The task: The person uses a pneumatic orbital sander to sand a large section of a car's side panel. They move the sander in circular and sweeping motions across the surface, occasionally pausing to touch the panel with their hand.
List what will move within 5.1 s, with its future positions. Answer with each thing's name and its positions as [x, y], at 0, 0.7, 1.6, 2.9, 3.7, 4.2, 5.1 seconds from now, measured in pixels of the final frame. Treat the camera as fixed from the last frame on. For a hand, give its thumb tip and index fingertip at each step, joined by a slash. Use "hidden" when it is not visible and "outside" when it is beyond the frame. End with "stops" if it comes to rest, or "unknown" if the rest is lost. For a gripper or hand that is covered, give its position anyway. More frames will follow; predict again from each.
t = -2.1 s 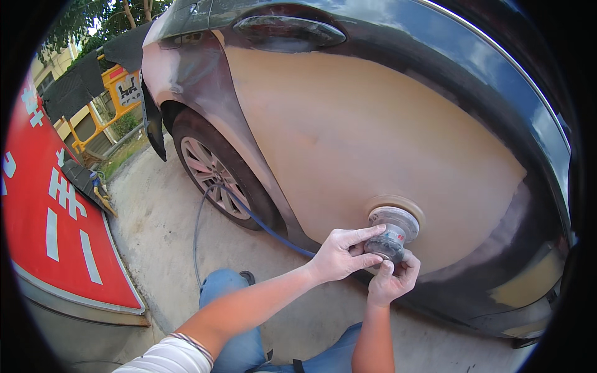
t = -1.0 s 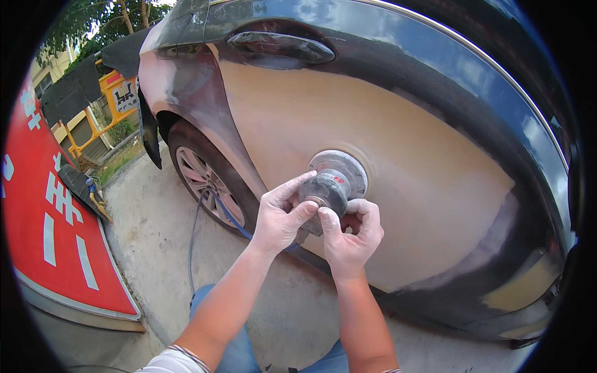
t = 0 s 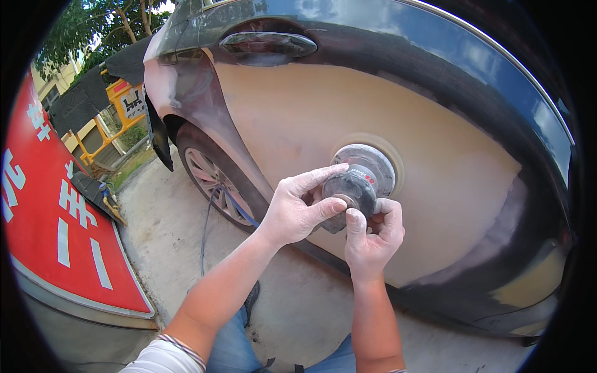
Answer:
pneumatic orbital sander: [360, 179] [375, 179] [396, 197] [406, 219] [365, 288] [418, 330] [423, 332]
blue air hose: [243, 214] [245, 208] [250, 222] [258, 231] [230, 250] [283, 302] [283, 342]
left hand: [340, 208]/[340, 172] [359, 203]/[359, 167] [381, 234]/[382, 195] [398, 253]/[401, 211] [346, 297]/[361, 272] [361, 212]/[395, 192] [412, 333]/[437, 311]
right hand: [348, 213]/[364, 214] [364, 213]/[379, 216] [398, 232]/[397, 228] [405, 255]/[406, 246] [352, 300]/[370, 292] [416, 347]/[417, 337] [425, 361]/[423, 330]

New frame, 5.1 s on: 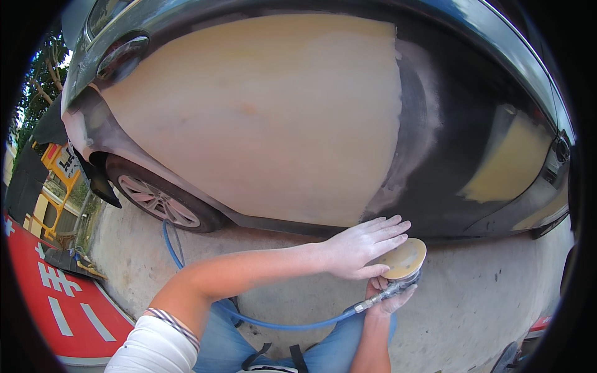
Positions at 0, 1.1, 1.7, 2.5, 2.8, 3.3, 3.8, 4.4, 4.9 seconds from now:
pneumatic orbital sander: [404, 264] [401, 268] [383, 261] [286, 196] [325, 189] [345, 190] [298, 186] [348, 173] [374, 194]
blue air hose: [261, 324] [252, 316] [243, 303] [196, 224] [202, 221] [194, 218] [196, 221] [217, 229] [239, 233]
left hand: [384, 269]/[402, 236] [348, 181]/[384, 168] [347, 176]/[380, 163] [281, 231]/[271, 195] [305, 226]/[309, 184] [307, 213]/[328, 179] [125, 42]/[125, 52] [134, 32]/[127, 51] [132, 31]/[127, 50]
right hand: [422, 293]/[403, 261] [417, 293]/[400, 261] [401, 283]/[382, 257] [287, 226]/[303, 195] [314, 219]/[336, 192] [326, 208]/[356, 192] [288, 193]/[306, 191] [340, 180]/[358, 181] [368, 200]/[385, 201]

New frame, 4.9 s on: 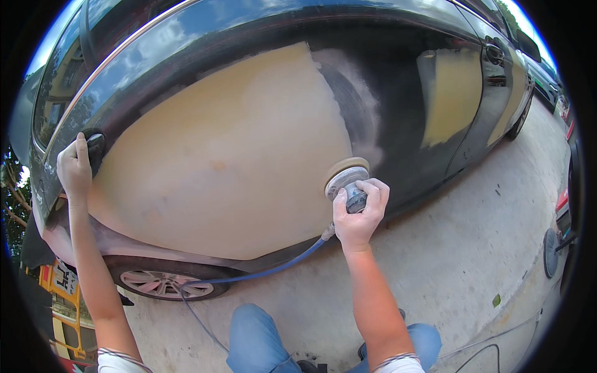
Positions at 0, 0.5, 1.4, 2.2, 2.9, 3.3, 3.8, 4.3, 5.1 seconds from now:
pneumatic orbital sander: [349, 186] [356, 158] [284, 130] [351, 96] [339, 138] [353, 139] [362, 185] [355, 185] [335, 122]
blue air hose: [254, 275] [252, 278] [242, 290] [260, 288] [258, 295] [261, 283] [260, 273] [247, 275] [235, 277]
left hand: [80, 133]/[82, 153] [85, 132]/[85, 154] [90, 130]/[90, 154] [92, 128]/[93, 152] [93, 129]/[94, 146] [89, 131]/[91, 148] [86, 131]/[89, 147] [88, 132]/[90, 146] [91, 129]/[90, 154]
right hand: [347, 193]/[361, 186] [354, 164]/[367, 156] [293, 136]/[300, 119] [350, 94]/[357, 89] [343, 128]/[348, 123] [359, 138]/[362, 133] [364, 188]/[368, 182] [356, 189]/[361, 183] [340, 111]/[346, 114]

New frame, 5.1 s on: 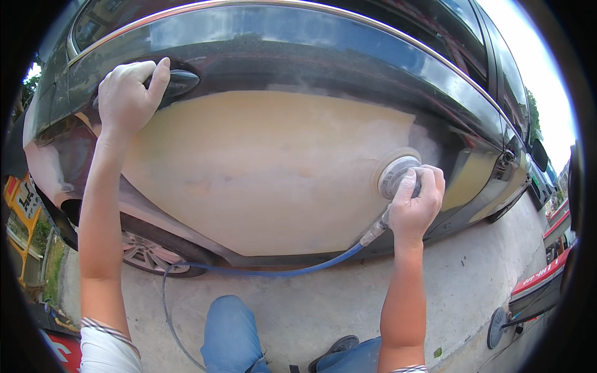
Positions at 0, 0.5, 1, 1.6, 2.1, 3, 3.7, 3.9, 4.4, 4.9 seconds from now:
pneumatic orbital sander: [401, 178] [350, 181] [345, 188] [342, 201] [353, 207] [362, 234] [370, 227] [381, 214] [322, 209] [348, 227]
blue air hose: [266, 274] [257, 280] [267, 280] [265, 276] [269, 274] [255, 274] [261, 273] [270, 271] [255, 273] [252, 269]
left hand: [168, 60]/[145, 86] [163, 61]/[142, 85] [159, 60]/[142, 83] [156, 60]/[145, 79] [152, 59]/[139, 79] [151, 56]/[133, 79] [152, 57]/[137, 77] stops
right hand: [408, 173]/[410, 176] [351, 186]/[353, 186] [344, 197]/[347, 197] [337, 211]/[341, 210] [353, 216]/[359, 214] [364, 239]/[370, 238] [373, 232]/[379, 231] [385, 217]/[391, 217] [315, 213]/[322, 213] [351, 231]/[352, 230]

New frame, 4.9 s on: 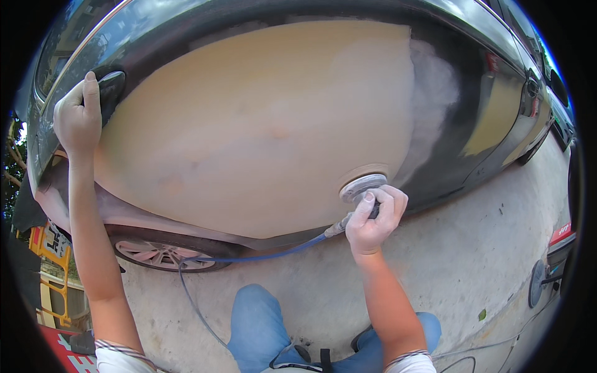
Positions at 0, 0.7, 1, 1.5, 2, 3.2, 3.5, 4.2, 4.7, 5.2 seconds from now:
pneumatic orbital sander: [365, 190] [376, 169] [339, 164] [307, 169] [402, 166] [336, 189] [292, 201] [204, 210] [249, 228] [196, 212]
blue air hose: [258, 257] [251, 255] [243, 266] [232, 271] [263, 252] [195, 266] [180, 271] [150, 281] [161, 281] [145, 286]
left hand: [93, 72]/[92, 96] [97, 73]/[97, 93] [99, 73]/[97, 95] [99, 72]/[99, 95] [99, 76]/[99, 88] [273, 221]/[266, 191] [295, 242]/[297, 212] [212, 237]/[190, 207] [256, 247]/[238, 219] [200, 244]/[191, 210]
right hand: [368, 194]/[370, 193] [384, 169]/[384, 169] [334, 168]/[339, 168] [304, 175]/[307, 174] [421, 168]/[419, 164] [340, 188]/[342, 189] [284, 219]/[293, 203] [236, 238]/[236, 219] [254, 247]/[263, 226] [210, 243]/[217, 225]

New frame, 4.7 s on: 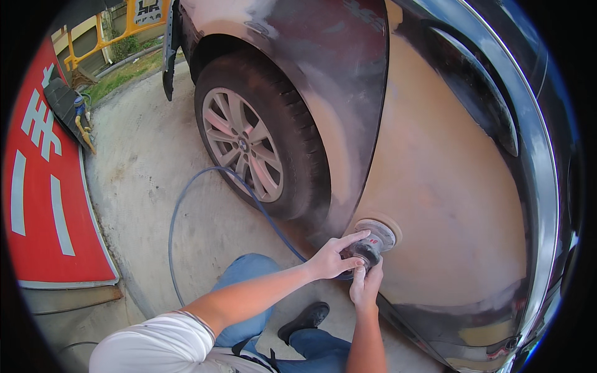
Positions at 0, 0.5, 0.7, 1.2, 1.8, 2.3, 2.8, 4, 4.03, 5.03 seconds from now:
pneumatic orbital sander: [369, 244] [378, 203] [358, 221] [370, 200] [371, 204] [371, 215] [354, 245] [375, 160] [375, 151] [370, 189]
blue air hose: [233, 173] [233, 171] [229, 168] [224, 161] [222, 160] [224, 167] [224, 174] [233, 160] [238, 159] [272, 149]
left hand: [365, 264]/[370, 230] [362, 229]/[366, 191] [349, 243]/[353, 207] [360, 230]/[366, 189] [364, 234]/[370, 195] [365, 244]/[372, 202] [348, 268]/[360, 237] [368, 190]/[370, 147] [368, 172]/[368, 133] [360, 220]/[369, 172]
right hand: [360, 260]/[368, 249] [362, 234]/[370, 224] [344, 243]/[356, 232] [356, 228]/[362, 219] [357, 231]/[363, 221] [357, 239]/[365, 228] [341, 261]/[350, 251] [352, 193]/[358, 186] [351, 183]/[357, 177] [340, 217]/[348, 205]

